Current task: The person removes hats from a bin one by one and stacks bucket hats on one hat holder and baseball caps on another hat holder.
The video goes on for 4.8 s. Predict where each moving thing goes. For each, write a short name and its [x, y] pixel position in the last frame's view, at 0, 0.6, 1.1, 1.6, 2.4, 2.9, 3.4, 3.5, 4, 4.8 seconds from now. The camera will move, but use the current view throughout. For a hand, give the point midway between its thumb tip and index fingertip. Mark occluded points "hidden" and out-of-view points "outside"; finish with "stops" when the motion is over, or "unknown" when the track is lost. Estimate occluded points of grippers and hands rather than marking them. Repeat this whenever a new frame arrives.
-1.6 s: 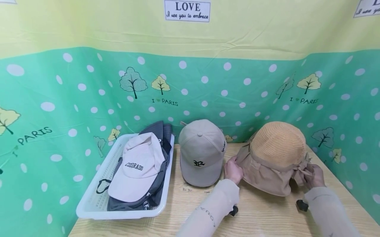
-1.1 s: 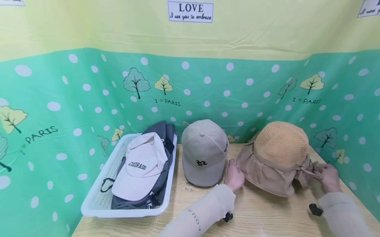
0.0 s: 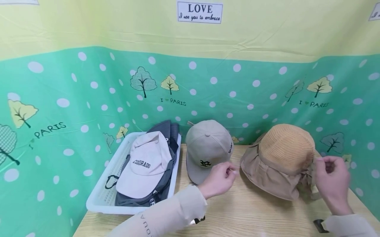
left hand: [235, 172] [217, 171] [197, 166] [179, 162] [155, 151] [148, 144] [146, 145] [146, 144] [142, 144] [137, 140]
right hand: [320, 161] [293, 164] [267, 168] [239, 171] [206, 173] [187, 178] [176, 184] [175, 184] [171, 188] [167, 189]

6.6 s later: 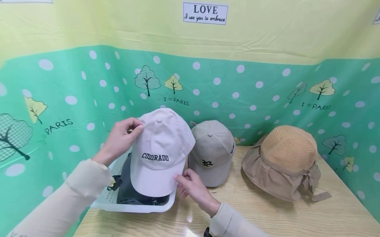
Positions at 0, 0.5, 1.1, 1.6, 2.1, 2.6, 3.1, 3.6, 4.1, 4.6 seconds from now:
white Colorado baseball cap: [160, 151] [168, 154] [184, 137] [198, 132] [208, 128] [212, 127] [213, 131] [211, 140] [210, 148] [210, 149]
left hand: [140, 127] [143, 130] [153, 141] [172, 134] [181, 126] [189, 126] [191, 132] [187, 142] [186, 156] [184, 154]
right hand: [174, 179] [180, 168] [203, 147] [216, 137] [229, 123] [233, 121] [232, 129] [227, 147] [227, 161] [226, 163]

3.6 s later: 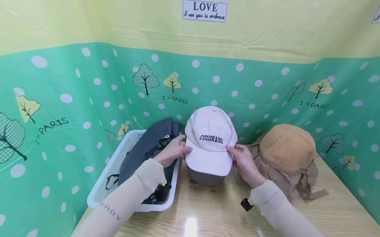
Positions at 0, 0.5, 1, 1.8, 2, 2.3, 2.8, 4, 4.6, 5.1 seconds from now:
white Colorado baseball cap: [211, 140] [209, 148] [209, 148] [209, 151] stops
left hand: [186, 142] [186, 155] [183, 153] [187, 164] [188, 166] [189, 168] [194, 171] [176, 152] [156, 141] [143, 137]
right hand: [227, 147] [226, 160] [226, 162] [226, 164] [226, 165] [226, 165] [228, 164] [218, 180] [197, 176] [183, 181]

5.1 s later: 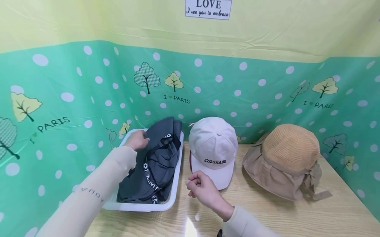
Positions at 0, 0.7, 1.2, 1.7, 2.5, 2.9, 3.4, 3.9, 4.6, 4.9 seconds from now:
dark gray wide-brim bucket hat: [151, 161] [152, 161] [151, 160] [151, 159] [149, 159] [147, 158] [145, 156] [149, 155] [154, 164] [157, 156]
left hand: [144, 136] [140, 137] [136, 144] [134, 139] [125, 142] [123, 140] [129, 130] [147, 129] [165, 142] [158, 137]
right hand: [185, 182] [174, 187] [171, 192] [170, 192] [171, 192] [171, 193] [173, 185] [165, 156] [167, 143] [172, 149]

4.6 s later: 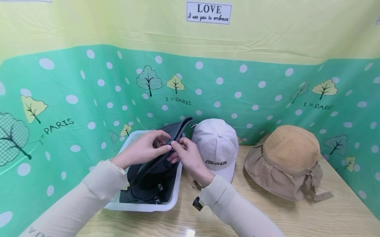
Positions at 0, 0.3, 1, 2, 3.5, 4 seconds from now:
dark gray wide-brim bucket hat: [157, 165] [160, 157] [162, 148] [161, 144] [159, 131] [155, 125]
left hand: [168, 143] [161, 138] [138, 126] [117, 117] [105, 110] [96, 107]
right hand: [169, 144] [174, 150] [187, 158] [206, 170] [204, 164] [202, 157]

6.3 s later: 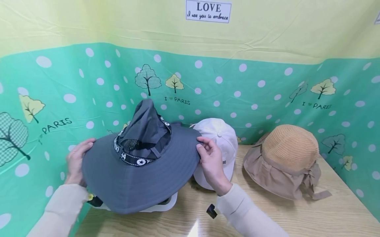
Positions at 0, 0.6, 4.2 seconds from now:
dark gray wide-brim bucket hat: [141, 157] [164, 153] [298, 156]
left hand: [90, 140] [113, 138] [249, 146]
right hand: [196, 142] [214, 141] [337, 163]

